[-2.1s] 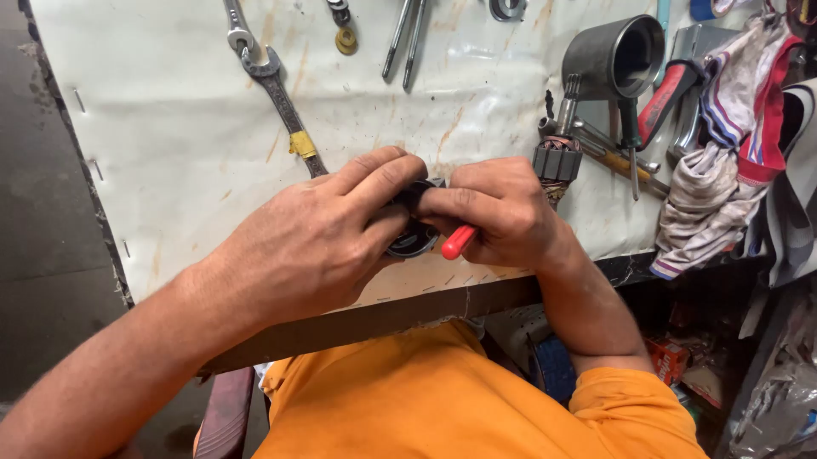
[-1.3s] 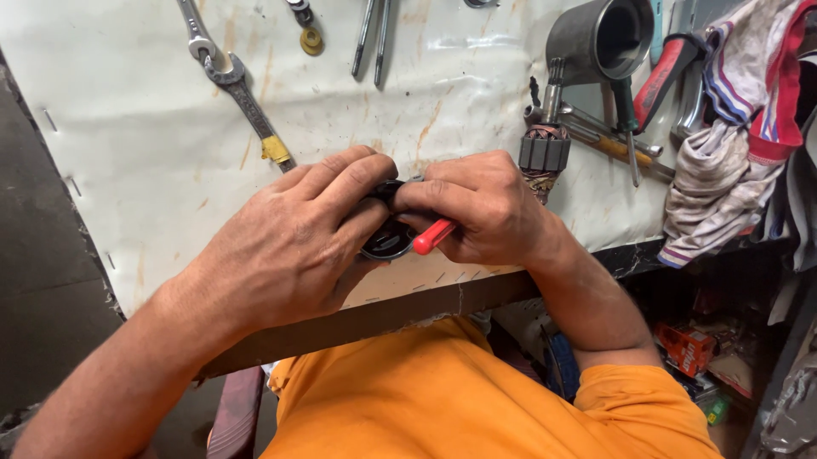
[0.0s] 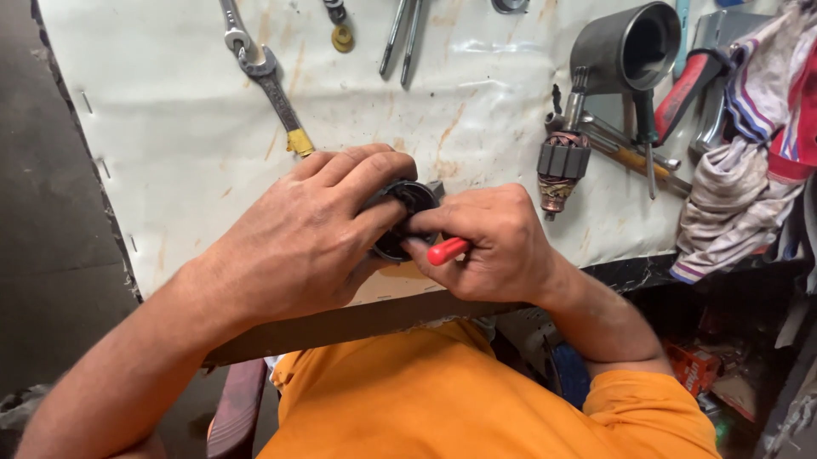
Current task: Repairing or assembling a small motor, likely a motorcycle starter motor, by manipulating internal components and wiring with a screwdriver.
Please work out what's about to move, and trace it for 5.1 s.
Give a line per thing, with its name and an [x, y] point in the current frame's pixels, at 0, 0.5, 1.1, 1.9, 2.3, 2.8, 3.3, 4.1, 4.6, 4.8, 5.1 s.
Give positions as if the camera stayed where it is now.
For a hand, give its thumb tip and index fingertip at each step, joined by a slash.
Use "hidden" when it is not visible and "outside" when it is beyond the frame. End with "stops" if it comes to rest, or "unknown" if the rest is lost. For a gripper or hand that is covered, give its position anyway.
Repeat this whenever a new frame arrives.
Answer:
round metal motor end cap with brushes: [401, 221] [403, 219] [405, 223] [402, 212] [410, 214] [398, 211] [395, 219] [389, 221] [394, 296] [396, 291] [402, 286]
red-handled screwdriver: [456, 247] [446, 254] [452, 258] [573, 220] [505, 215] [484, 208] [528, 209] [527, 193] [526, 248] [515, 256] [507, 262]
left hand: [375, 257]/[387, 215] [384, 242]/[381, 218] [387, 251]/[381, 219] [372, 236]/[384, 201] [372, 234]/[393, 197] [374, 227]/[381, 201] [369, 235]/[376, 215] [365, 271]/[381, 228] [357, 338]/[383, 308] [355, 328]/[386, 301] [362, 327]/[391, 297]
right hand: [413, 246]/[417, 230] [410, 235]/[413, 228] [413, 240]/[412, 233] [557, 222]/[521, 217] [488, 219]/[475, 216] [477, 207]/[456, 217] [535, 193]/[500, 227] [492, 199]/[471, 193] [518, 269]/[516, 243] [504, 272]/[503, 250] [497, 281]/[496, 262]

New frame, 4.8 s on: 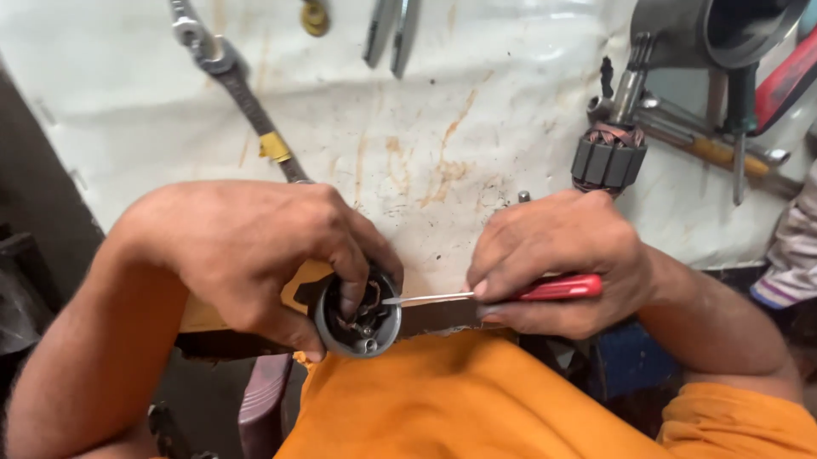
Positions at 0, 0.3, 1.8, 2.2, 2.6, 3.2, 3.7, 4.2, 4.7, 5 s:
red-handled screwdriver: [500, 293] [493, 295] [451, 310] [481, 315] [466, 314] [444, 321] [439, 327] [430, 328] [434, 327] [439, 318]
left hand: [301, 356]/[344, 324] [308, 356]/[351, 319] [303, 349]/[350, 311] [305, 348]/[353, 309] [304, 347]/[345, 313] [303, 345]/[340, 312] [299, 347]/[342, 312] [300, 344]/[338, 311] [303, 346]/[339, 312] [303, 345]/[348, 313]
right hand: [486, 310]/[484, 286] [478, 317]/[477, 297] [427, 329]/[425, 304] [457, 330]/[463, 307] [445, 325]/[450, 309] [435, 343]/[426, 314] [421, 352]/[420, 318] [422, 350]/[414, 326] [428, 346]/[414, 321] [445, 341]/[423, 316]

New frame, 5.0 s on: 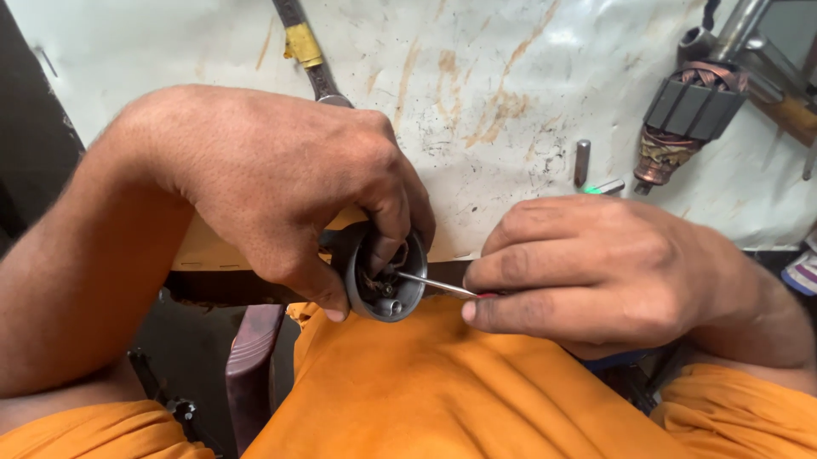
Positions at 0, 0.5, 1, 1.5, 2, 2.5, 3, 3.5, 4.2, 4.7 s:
red-handled screwdriver: [492, 301] [501, 308] [503, 300] [496, 300] [504, 303] [489, 305] [490, 303] [475, 309] [498, 277] [500, 276]
left hand: [326, 319]/[376, 286] [326, 318]/[371, 287] [322, 319]/[367, 284] [322, 324]/[356, 287] [319, 324]/[356, 284] [318, 323]/[355, 286] [317, 326]/[368, 291] [318, 317]/[365, 286] [312, 313]/[355, 287] [324, 299]/[365, 279]
right hand: [496, 327]/[475, 298] [509, 339]/[488, 304] [488, 323]/[488, 294] [485, 319]/[484, 298] [486, 321]/[490, 302] [475, 327]/[471, 302] [479, 321]/[469, 300] [476, 340]/[450, 301] [471, 290]/[473, 268] [474, 284]/[477, 265]

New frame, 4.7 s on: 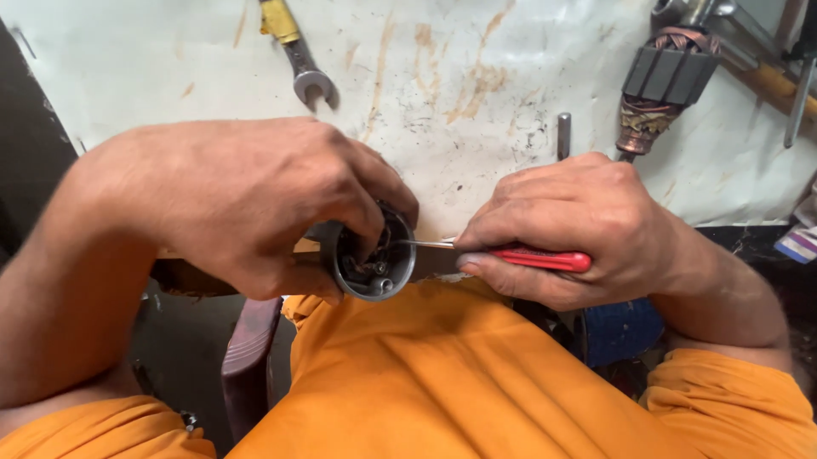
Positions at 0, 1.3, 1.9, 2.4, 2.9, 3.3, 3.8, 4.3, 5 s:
red-handled screwdriver: [495, 251] [489, 269] [493, 266] [497, 268] [497, 262] [500, 248] [497, 263] [488, 286] [485, 249]
left hand: [320, 286]/[361, 264] [332, 290]/[355, 251] [318, 306]/[354, 261] [317, 287]/[343, 264] [303, 300]/[340, 261] [309, 291]/[347, 263] [309, 288]/[354, 263] [320, 286]/[357, 266] [319, 285]/[357, 266]
right hand: [469, 262]/[471, 241] [465, 287]/[468, 260] [474, 287]/[477, 261] [477, 289]/[476, 264] [475, 281]/[473, 262] [486, 269]/[485, 251] [470, 284]/[475, 270] [454, 296]/[462, 280] [470, 279]/[459, 258]

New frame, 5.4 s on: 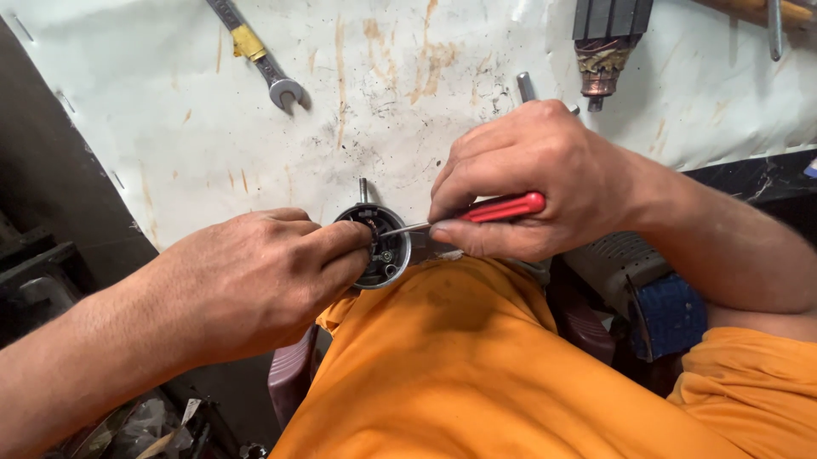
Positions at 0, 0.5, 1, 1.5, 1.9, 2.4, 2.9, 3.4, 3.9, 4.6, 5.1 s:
red-handled screwdriver: [463, 217] [466, 208] [438, 229] [450, 216] [459, 208] [453, 223] [452, 223] [464, 215] [453, 235] [455, 282] [449, 292]
left hand: [326, 276]/[362, 258] [324, 271]/[357, 261] [319, 274]/[333, 266] [328, 280]/[346, 263] [326, 279]/[338, 263] [318, 273]/[345, 259] [328, 277]/[337, 263] [334, 279]/[343, 258] stops
right hand: [442, 241]/[444, 221] [443, 227]/[444, 211] [416, 249]/[423, 231] [429, 239]/[429, 219] [442, 229]/[436, 210] [438, 246]/[424, 230] [439, 247]/[427, 229] [450, 241]/[440, 219] [433, 257]/[424, 238] [432, 301]/[429, 275] [436, 299]/[424, 278]

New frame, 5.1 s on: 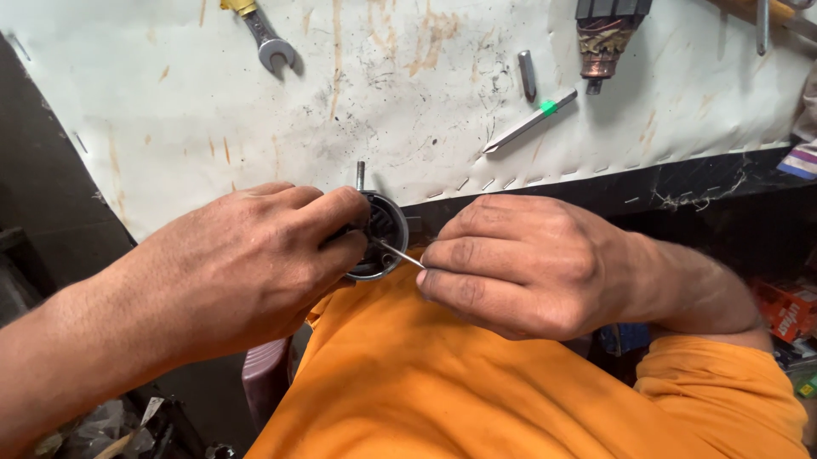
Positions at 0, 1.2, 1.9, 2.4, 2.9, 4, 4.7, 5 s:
red-handled screwdriver: [453, 283] [452, 255] [457, 222] [459, 230] [575, 236] [404, 172] [421, 161] [430, 160]
left hand: [321, 271]/[340, 250] [332, 273]/[346, 246] [331, 280]/[343, 250] [313, 281]/[340, 245] [313, 275]/[324, 251] [316, 259]/[333, 246] [341, 271]/[348, 221] [345, 264]/[347, 234]
right hand: [439, 291]/[428, 269] [431, 268]/[426, 248] [432, 243]/[429, 221] [434, 251]/[431, 229] [556, 250]/[553, 217] [365, 240]/[388, 223] [387, 225]/[376, 210] [386, 225]/[394, 192]

